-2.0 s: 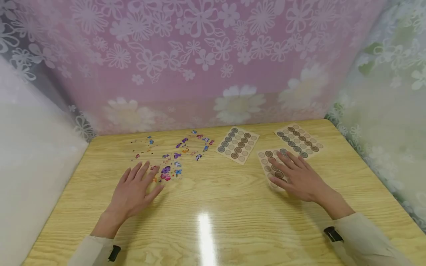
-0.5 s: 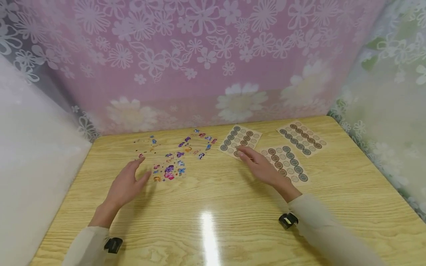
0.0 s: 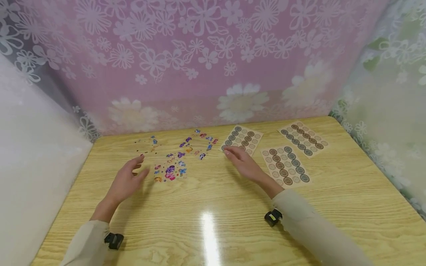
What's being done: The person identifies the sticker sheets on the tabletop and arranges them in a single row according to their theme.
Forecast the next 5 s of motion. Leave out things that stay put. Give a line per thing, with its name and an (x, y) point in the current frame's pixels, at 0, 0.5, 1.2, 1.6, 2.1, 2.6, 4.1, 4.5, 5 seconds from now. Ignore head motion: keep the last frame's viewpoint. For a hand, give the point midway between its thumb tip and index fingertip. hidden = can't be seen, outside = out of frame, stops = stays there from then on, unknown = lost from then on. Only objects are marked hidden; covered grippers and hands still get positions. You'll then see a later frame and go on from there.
left hand: (152, 162) (152, 160) (156, 159) (158, 158) (161, 157) (164, 156) (164, 160) stops
right hand: (228, 149) (210, 149) (189, 154) (186, 154) (185, 155) (185, 155) (184, 159) stops

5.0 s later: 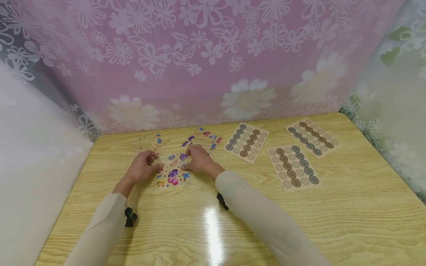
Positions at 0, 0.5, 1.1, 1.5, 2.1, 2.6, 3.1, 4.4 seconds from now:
clear sticker sheet densely filled with colorful ponies: (173, 171) (173, 171) (173, 171) (173, 172) (172, 175) (164, 182) (153, 194) (128, 208)
left hand: (165, 162) (164, 161) (162, 160) (165, 160) (164, 160) (156, 165) (146, 175) (125, 190)
right hand: (189, 161) (188, 160) (190, 155) (190, 155) (189, 157) (182, 161) (174, 173) (151, 192)

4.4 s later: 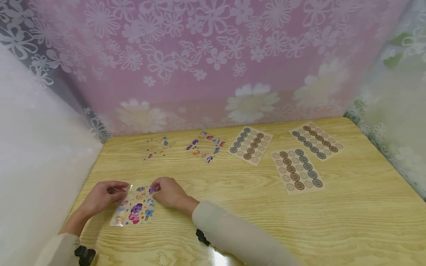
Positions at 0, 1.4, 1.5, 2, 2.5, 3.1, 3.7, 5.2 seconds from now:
left hand: (133, 189) (132, 192) (132, 192) (134, 191) (132, 181) (148, 169) (175, 159) (193, 147)
right hand: (157, 191) (160, 195) (160, 194) (161, 193) (161, 181) (191, 158) (213, 145) (215, 133)

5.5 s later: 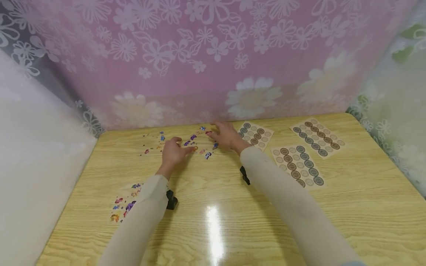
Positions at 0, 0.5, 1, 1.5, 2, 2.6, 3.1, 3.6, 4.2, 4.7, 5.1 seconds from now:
clear sticker sheet with ponies around an empty center: (202, 143) (202, 143) (202, 142) (202, 142) (202, 143) (204, 145) (206, 147) (205, 151) (201, 157) (186, 176) (179, 188)
left hand: (193, 143) (193, 144) (194, 145) (193, 145) (194, 144) (195, 144) (196, 144) (193, 141) (190, 144) (178, 160) (171, 173)
right hand: (213, 128) (207, 129) (205, 130) (203, 129) (202, 131) (208, 132) (212, 131) (212, 132) (212, 138) (201, 158) (195, 170)

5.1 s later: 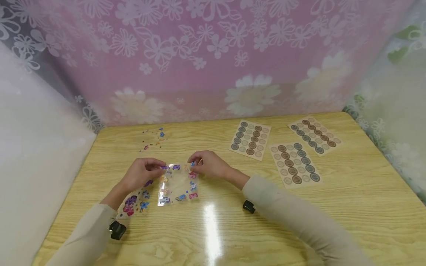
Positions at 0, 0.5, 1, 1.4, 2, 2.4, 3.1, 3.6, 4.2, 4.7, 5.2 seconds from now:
clear sticker sheet with ponies around an empty center: (178, 183) (174, 193) stops
left hand: (170, 168) (168, 177) (167, 178) (166, 178) (166, 179) (166, 179) (166, 179) (166, 179) (151, 166) (143, 159) (140, 150)
right hand: (194, 166) (191, 175) (190, 177) (189, 178) (190, 180) (190, 180) (191, 180) (191, 180) (190, 163) (187, 153) (183, 144)

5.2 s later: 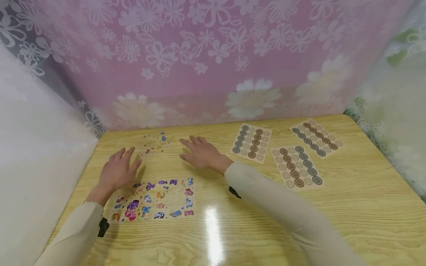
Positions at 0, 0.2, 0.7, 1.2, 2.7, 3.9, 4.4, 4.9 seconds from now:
nearly empty clear sticker sheet with a few small stickers: (155, 143) (155, 143) (155, 143) (155, 143) (162, 150) stops
left hand: (142, 153) (141, 150) (140, 145) (146, 144) (153, 147) (155, 148) (159, 145) (160, 144)
right hand: (185, 147) (185, 144) (181, 140) (178, 141) (177, 137) (176, 143) stops

